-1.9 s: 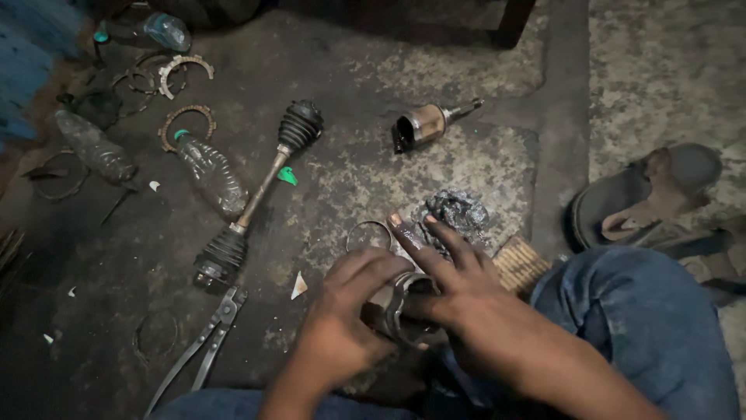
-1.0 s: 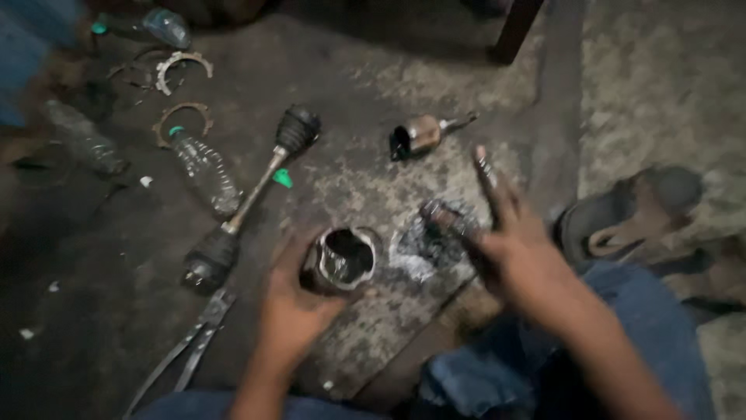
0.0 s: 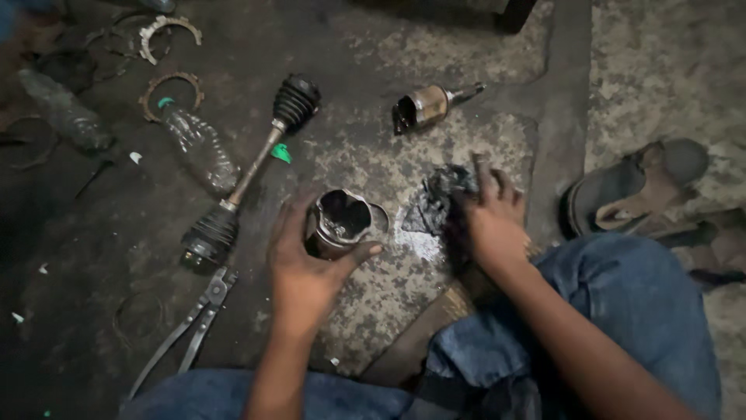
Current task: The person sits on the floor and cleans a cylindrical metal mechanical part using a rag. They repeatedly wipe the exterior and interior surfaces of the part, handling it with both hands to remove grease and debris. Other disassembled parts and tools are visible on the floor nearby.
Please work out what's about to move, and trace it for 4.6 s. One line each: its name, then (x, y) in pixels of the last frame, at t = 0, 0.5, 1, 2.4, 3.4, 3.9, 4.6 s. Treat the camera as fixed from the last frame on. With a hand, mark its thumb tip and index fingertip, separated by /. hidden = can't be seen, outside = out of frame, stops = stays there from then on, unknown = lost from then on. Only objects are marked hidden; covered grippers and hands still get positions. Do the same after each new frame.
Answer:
cylindrical metal joint housing: (339, 223) (353, 237) (373, 247) (373, 230) (277, 202) (274, 205) (283, 209)
left hand: (378, 245)/(325, 195) (395, 261)/(339, 205) (402, 264)/(361, 207) (380, 231)/(392, 215) (275, 207)/(251, 175) (274, 218)/(250, 176) (330, 218)/(276, 180)
right hand: (456, 226)/(457, 198) (453, 225)/(454, 198) (459, 241)/(457, 182) (404, 277)/(387, 223) (494, 203)/(492, 163) (480, 213)/(474, 193) (470, 210)/(495, 142)

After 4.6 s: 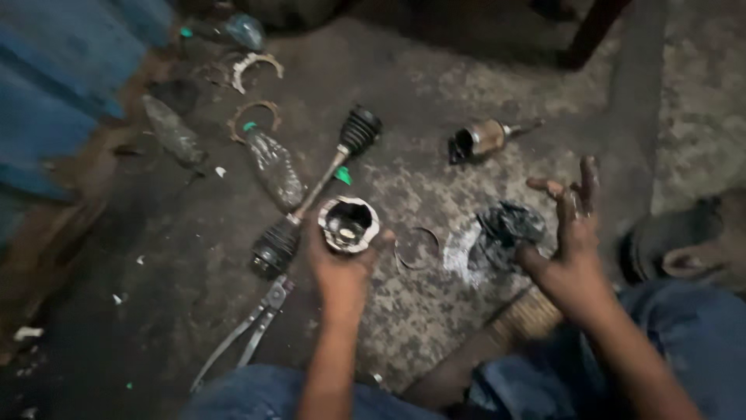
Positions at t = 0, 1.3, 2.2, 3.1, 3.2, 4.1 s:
cylindrical metal joint housing: (347, 226) (443, 274) (434, 261) (409, 243) stops
crumpled greasy rag: (506, 234) (506, 234) (506, 234) (499, 231) (502, 232) (513, 251)
left hand: (388, 238)/(344, 200) (460, 289)/(454, 242) (458, 282)/(435, 231) (439, 265)/(406, 217) stops
right hand: (522, 241)/(553, 179) (466, 303)/(437, 262) (509, 268)/(487, 225) (520, 244)/(524, 237) (521, 242)/(524, 232) outside

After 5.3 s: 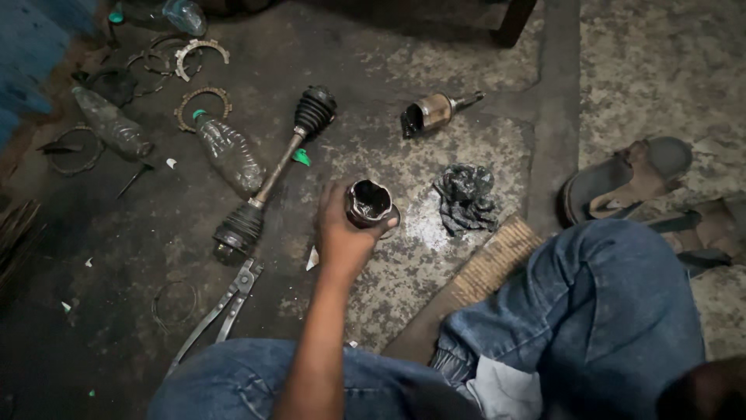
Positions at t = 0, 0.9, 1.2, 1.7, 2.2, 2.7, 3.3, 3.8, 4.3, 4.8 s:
cylindrical metal joint housing: (368, 203) (366, 203) (362, 201) (371, 207) (384, 218) (395, 221) (403, 231) (405, 228) (398, 215) (403, 215)
large dark cloth: hidden (474, 289) (528, 284) outside hidden hidden hidden hidden hidden hidden
left hand: (393, 222)/(351, 180) (391, 224)/(357, 185) (389, 224)/(354, 183) (396, 230)/(359, 184) (415, 244)/(385, 198) (429, 251)/(403, 189) (417, 250)/(408, 197) (416, 241)/(407, 193) (400, 229)/(399, 185) (397, 228)/(403, 186)
right hand: (582, 382)/(538, 345) (550, 265)/(537, 211) (615, 221)/(606, 163) (557, 241)/(539, 185) (472, 195)/(438, 171) (469, 206)/(434, 184) (431, 259)/(391, 234) (434, 230)/(408, 213) (442, 229)/(403, 213) (435, 224)/(402, 199)

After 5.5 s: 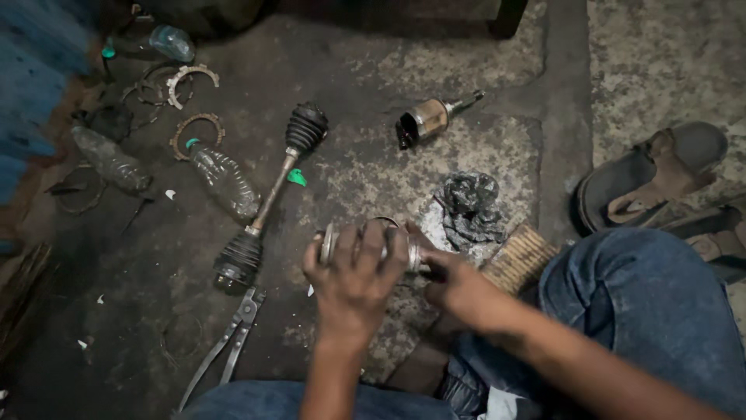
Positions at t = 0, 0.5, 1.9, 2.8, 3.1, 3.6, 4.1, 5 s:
cylindrical metal joint housing: (379, 250) (307, 243) (315, 238) (362, 255) (371, 257) (395, 272) (391, 269) (380, 258)
left hand: (382, 254)/(397, 235) (314, 254)/(286, 218) (328, 252)/(288, 221) (396, 269)/(357, 225) (409, 283)/(373, 230) (420, 308)/(401, 246) (419, 288)/(394, 236) (406, 272)/(378, 227)
right hand: (433, 293)/(408, 254) (499, 222)/(478, 197) (487, 215)/(485, 203) (432, 245)/(409, 205) (443, 245)/(407, 221) (425, 285)/(389, 260) (444, 299)/(383, 263) (440, 288)/(370, 253)

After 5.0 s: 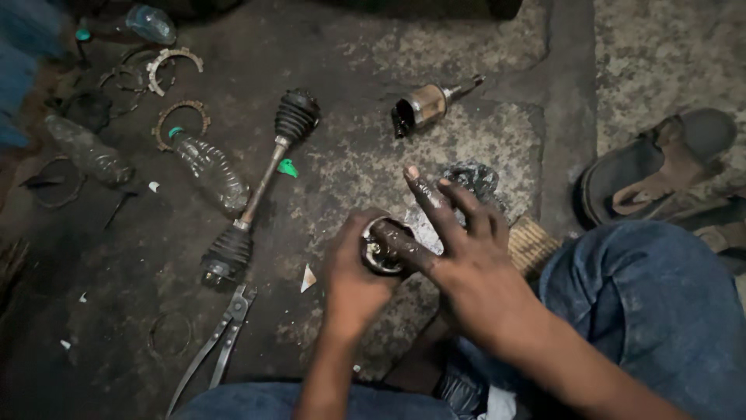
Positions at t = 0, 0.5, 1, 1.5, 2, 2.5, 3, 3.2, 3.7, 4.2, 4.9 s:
cylindrical metal joint housing: (386, 246) (398, 243) (398, 243) (385, 234) (375, 231) (366, 235) (375, 232) (361, 235) (395, 247) (381, 239) (371, 233)
left hand: (413, 261)/(383, 213) (396, 249)/(375, 207) (388, 248)/(377, 205) (374, 247)/(368, 204) (376, 238)/(352, 212) (380, 239)/(336, 217) (391, 241)/(342, 213) (400, 238)/(353, 219) (441, 274)/(384, 219) (395, 247)/(354, 209) (378, 244)/(342, 210)
right hand: (450, 278)/(376, 241) (438, 263)/(382, 234) (438, 280)/(388, 245) (430, 278)/(392, 241) (443, 273)/(397, 212) (449, 266)/(433, 185) (446, 267)/(433, 190) (407, 289)/(413, 202) (425, 270)/(446, 195) (441, 273)/(390, 243) (418, 291)/(397, 216)

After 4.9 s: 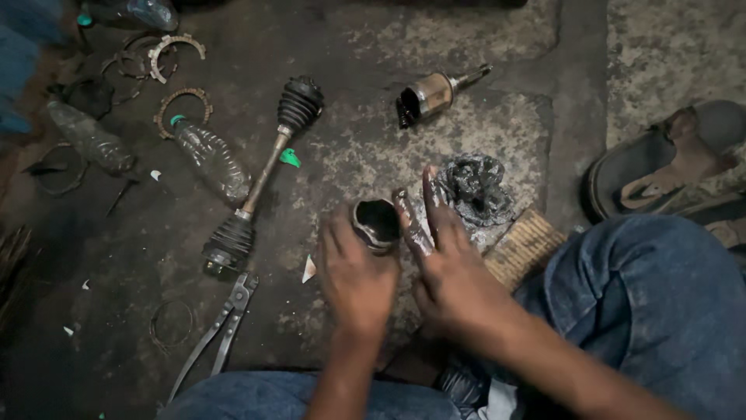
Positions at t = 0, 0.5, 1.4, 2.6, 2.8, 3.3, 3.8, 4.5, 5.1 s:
cylindrical metal joint housing: (374, 225) (389, 236) (377, 233) (383, 225) (386, 230) (365, 220) (384, 221) (393, 229) (386, 222)
left hand: (381, 237)/(345, 201) (377, 245)/(370, 205) (410, 264)/(375, 213) (379, 233)/(352, 203) (372, 240)/(356, 206) (394, 235)/(333, 204) (414, 239)/(367, 209) (422, 258)/(367, 200) (401, 246)/(362, 199)
right hand: (421, 284)/(401, 208) (419, 283)/(395, 234) (399, 263)/(432, 169) (428, 269)/(404, 193) (423, 266)/(393, 219) (407, 265)/(415, 181) (468, 193)/(416, 146) (394, 271)/(382, 221) (403, 269)/(379, 223)

